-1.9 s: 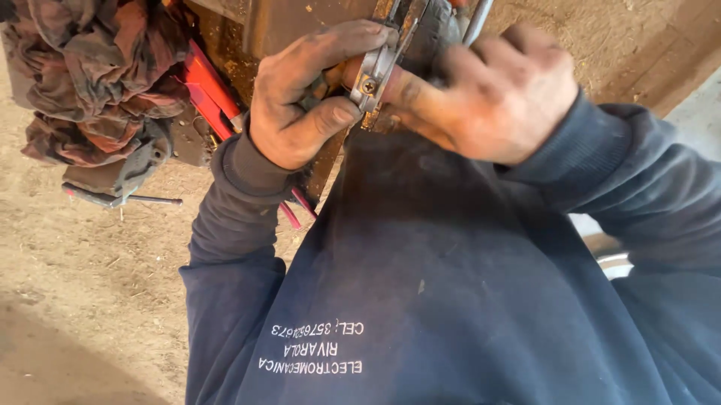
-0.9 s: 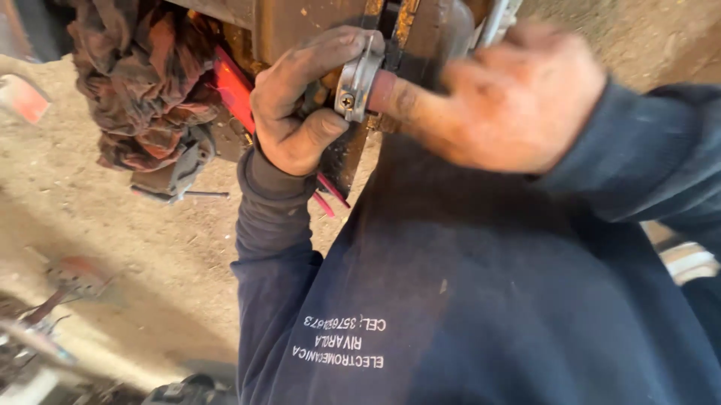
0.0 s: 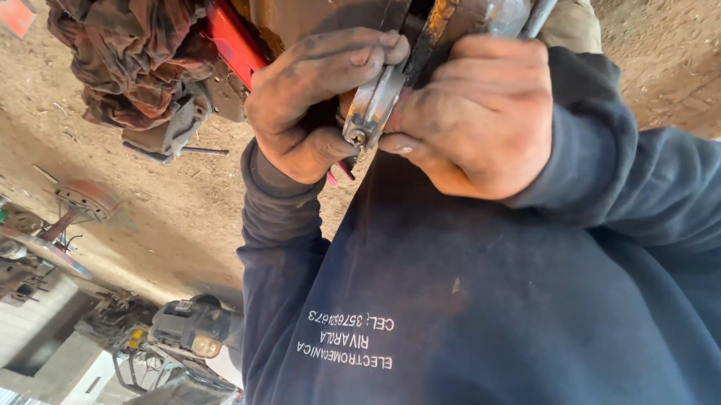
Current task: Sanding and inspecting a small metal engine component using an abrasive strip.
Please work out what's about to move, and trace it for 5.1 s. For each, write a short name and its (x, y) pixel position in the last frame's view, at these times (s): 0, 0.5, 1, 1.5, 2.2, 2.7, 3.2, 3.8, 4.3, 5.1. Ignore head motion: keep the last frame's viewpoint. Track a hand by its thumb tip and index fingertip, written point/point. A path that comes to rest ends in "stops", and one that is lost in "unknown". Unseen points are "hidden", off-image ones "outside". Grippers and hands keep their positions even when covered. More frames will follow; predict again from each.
reddish rolled abrasive strip: (398, 111) (628, 65) (478, 140) (475, 114) (457, 110) (450, 106) (442, 130) (400, 85) (415, 78) (386, 89)
left hand: (352, 146)/(367, 52) (347, 157)/(366, 81) (338, 183)/(351, 124) (317, 191)/(324, 68) (339, 154)/(351, 101) (352, 132)/(355, 74) (368, 121)/(358, 71) (328, 120)/(328, 60) (325, 121)/(342, 75) (318, 113)/(354, 71)
right hand: (385, 136)/(397, 116) (704, 68)/(625, 98) (459, 154)/(464, 127) (451, 111)/(462, 103) (445, 131)/(442, 98) (428, 129)/(434, 94) (430, 142)/(434, 131) (420, 125)/(399, 110) (400, 124)/(409, 104) (419, 112)/(420, 76)

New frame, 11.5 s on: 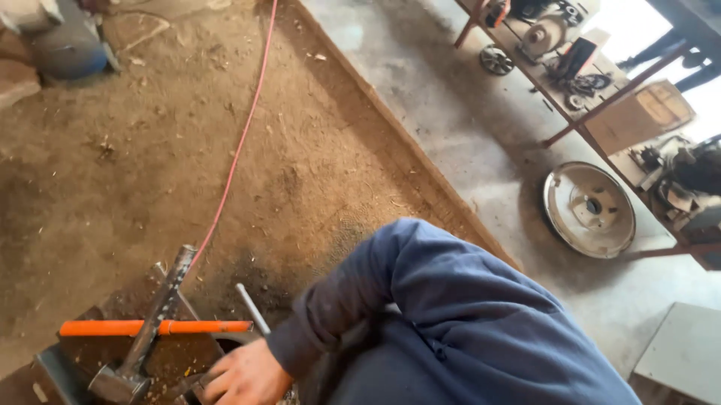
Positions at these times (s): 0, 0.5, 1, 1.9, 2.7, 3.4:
right hand: outside/(232, 404) outside outside outside (246, 394)/(245, 404) outside

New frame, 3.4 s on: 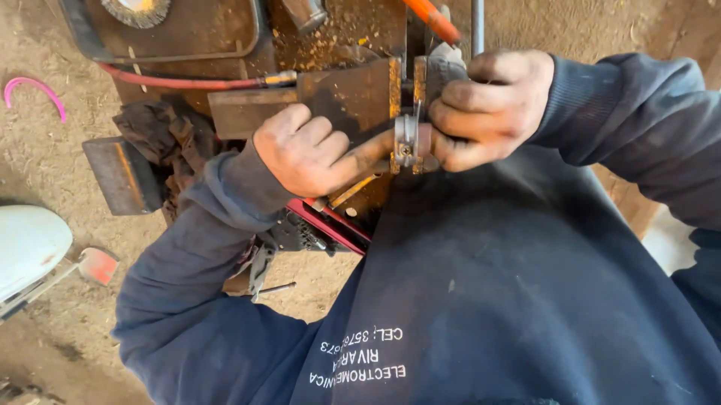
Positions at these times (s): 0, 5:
left hand: (372, 159)/(397, 130) (309, 178)/(316, 158)
right hand: (435, 125)/(443, 133) (362, 182)/(356, 167)

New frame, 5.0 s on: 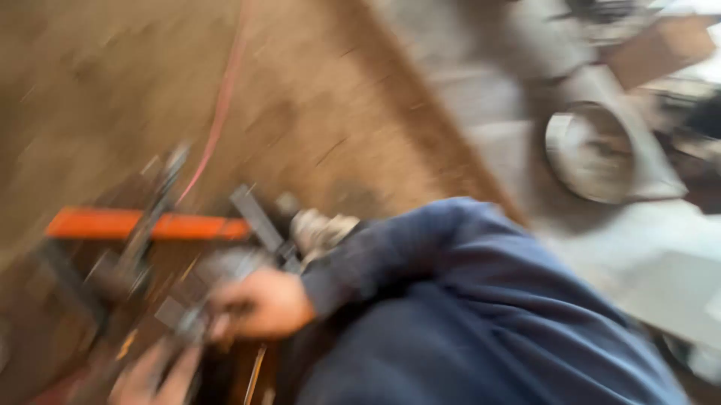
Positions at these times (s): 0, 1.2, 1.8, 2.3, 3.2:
reddish rolled abrasive strip: hidden (244, 265) (240, 269) (243, 272) (244, 281)
left hand: (193, 354)/(195, 333) (224, 294)/(224, 280) (225, 299)/(219, 295) (222, 291)/(219, 294) (209, 299)/(213, 293)
right hand: (232, 332)/(224, 322) (255, 275)/(261, 267) (258, 272)/(259, 269) (246, 277)/(260, 267) (255, 271)/(258, 267)

